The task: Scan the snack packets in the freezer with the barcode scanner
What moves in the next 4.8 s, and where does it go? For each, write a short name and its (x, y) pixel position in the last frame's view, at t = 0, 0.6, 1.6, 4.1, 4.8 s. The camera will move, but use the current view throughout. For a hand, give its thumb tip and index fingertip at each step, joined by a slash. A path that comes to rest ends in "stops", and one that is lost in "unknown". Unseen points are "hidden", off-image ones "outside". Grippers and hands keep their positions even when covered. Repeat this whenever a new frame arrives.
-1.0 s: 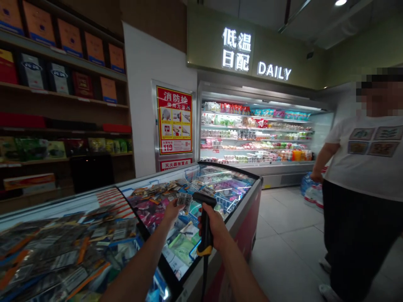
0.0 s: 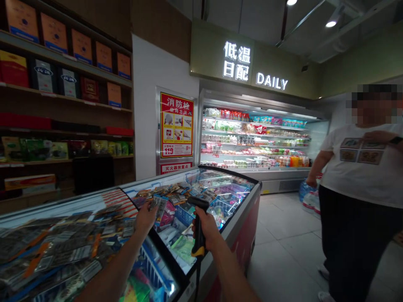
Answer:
black and yellow barcode scanner: (199, 223) (188, 227) (203, 208) (196, 219) (217, 212)
small clear snack packet: (159, 211) (137, 220) hidden hidden hidden
right hand: (196, 206)/(195, 215) (186, 209)/(185, 218) (202, 200)/(201, 206) (194, 204)/(192, 212) (215, 200)/(214, 206)

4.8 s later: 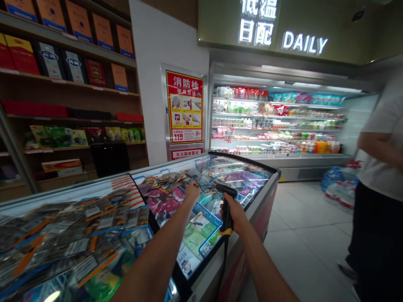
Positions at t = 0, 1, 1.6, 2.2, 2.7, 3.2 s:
black and yellow barcode scanner: (227, 207) (207, 215) (193, 224) (195, 217) (187, 214) (204, 206)
blue-edged snack packet: (195, 183) hidden (169, 192) (164, 189) (126, 198) (73, 209)
right hand: (224, 193)/(222, 199) (207, 194)/(201, 201) (192, 202)/(184, 214) (193, 198)/(187, 208) (187, 197)/(181, 206) (202, 191)/(198, 198)

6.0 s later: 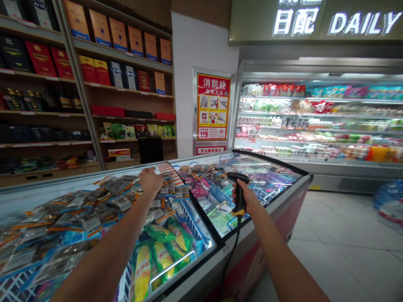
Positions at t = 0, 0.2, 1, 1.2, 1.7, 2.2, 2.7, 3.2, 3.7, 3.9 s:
black and yellow barcode scanner: (239, 192) (253, 193) (255, 195) (245, 190) (235, 192) (226, 193) (231, 193) (259, 193) (267, 196) (266, 197)
orange-edged snack packet: hidden hidden hidden (218, 178) (209, 180) (169, 176) (153, 186) stops
left hand: (159, 175)/(156, 169) (204, 174)/(201, 171) unknown
right hand: (237, 180)/(235, 186) (251, 181)/(248, 186) (254, 184)/(251, 189) (243, 178)/(239, 183) (232, 178)/(228, 185) (224, 180)/(221, 187) (228, 180)/(225, 186) (257, 182)/(255, 188) (265, 185)/(262, 190) (264, 185)/(261, 190)

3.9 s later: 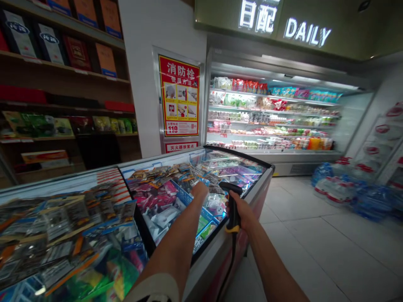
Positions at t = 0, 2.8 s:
black and yellow barcode scanner: (232, 206) (150, 226)
blue-edged snack packet: (201, 182) (0, 223)
left hand: (206, 187)/(203, 185) outside
right hand: (230, 192)/(228, 198) (149, 204)/(146, 218)

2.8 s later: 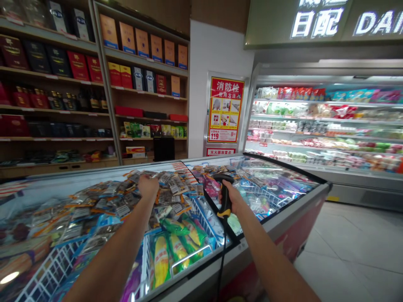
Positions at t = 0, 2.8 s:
black and yellow barcode scanner: (225, 194) (246, 192)
right hand: (223, 181)/(222, 189) (244, 180)/(241, 186)

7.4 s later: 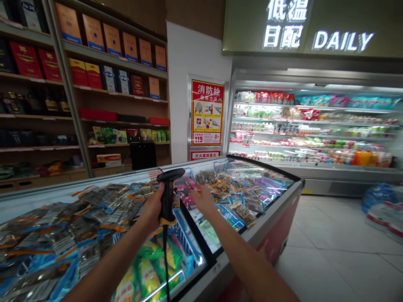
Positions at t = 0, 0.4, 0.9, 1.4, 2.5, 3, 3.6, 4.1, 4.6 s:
black and yellow barcode scanner: (168, 195) (160, 210) (160, 213) (168, 208) (162, 205) (162, 205) (138, 200) (111, 205) (120, 206)
orange-edged snack packet: hidden hidden (192, 187) hidden (198, 185) (193, 186) (180, 188) (163, 191) (164, 195)
left hand: (165, 186)/(173, 191) (163, 204)/(166, 204) (164, 202)/(169, 207) (175, 195)/(179, 201) (171, 191)/(174, 199) (171, 190)/(174, 198) (146, 187)/(150, 193) (119, 189)/(124, 194) (127, 192)/(130, 198)
right hand: (193, 189)/(192, 187) (203, 186)/(210, 189) (200, 191)/(204, 191) unknown

